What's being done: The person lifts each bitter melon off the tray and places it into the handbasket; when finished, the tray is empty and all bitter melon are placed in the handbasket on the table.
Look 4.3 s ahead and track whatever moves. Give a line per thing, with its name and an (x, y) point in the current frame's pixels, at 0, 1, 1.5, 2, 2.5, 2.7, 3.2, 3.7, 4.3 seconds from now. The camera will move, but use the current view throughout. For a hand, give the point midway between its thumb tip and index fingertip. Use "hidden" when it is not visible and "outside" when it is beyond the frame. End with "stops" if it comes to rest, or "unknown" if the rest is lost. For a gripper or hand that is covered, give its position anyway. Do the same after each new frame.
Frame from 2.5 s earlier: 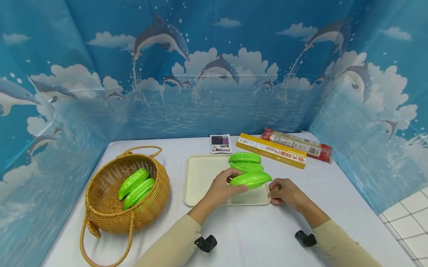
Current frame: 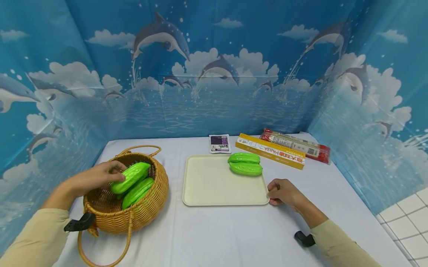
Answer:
green bitter melon: (131, 177) (137, 185) (138, 190) stops
green bitter melon: (246, 169) (246, 169) (246, 169) (246, 169) (246, 169) (246, 169) (246, 169) (247, 170) (250, 179)
left hand: (134, 174) (146, 178) (144, 186) (155, 166) (226, 179) (234, 172) (241, 166) (248, 168) (251, 175)

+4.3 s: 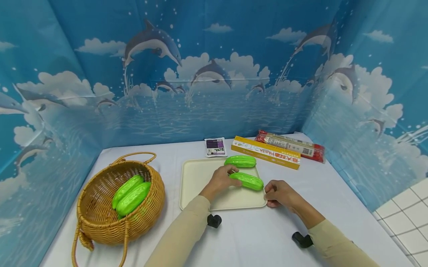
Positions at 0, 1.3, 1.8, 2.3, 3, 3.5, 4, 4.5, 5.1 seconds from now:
green bitter melon: (246, 181) (236, 160) (218, 177) (167, 165) (117, 167) (121, 179) (128, 183) stops
left hand: (247, 177) (232, 160) (213, 178) (166, 166) (121, 167) (124, 180) (130, 184) (131, 186) (139, 165)

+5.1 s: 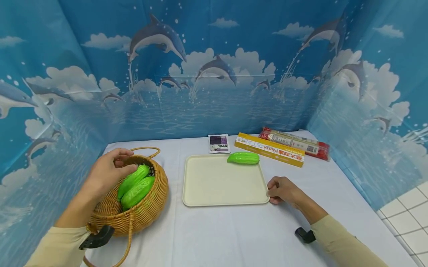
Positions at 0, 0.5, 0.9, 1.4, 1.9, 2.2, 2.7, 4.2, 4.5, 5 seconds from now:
green bitter melon: (243, 158) (243, 158) (243, 158) (243, 158) (243, 158) (244, 158) (243, 157) (248, 147) (243, 144) (197, 143)
left hand: (144, 160) (211, 159) (227, 154) (236, 151) (242, 152) (246, 154) (244, 158) (248, 147) (242, 144) (195, 145)

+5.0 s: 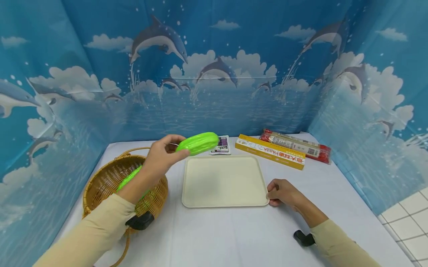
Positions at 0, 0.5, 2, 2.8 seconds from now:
green bitter melon: (197, 144) (130, 153) (133, 177) (132, 177)
left hand: (194, 146) (127, 157) (130, 180) (131, 181)

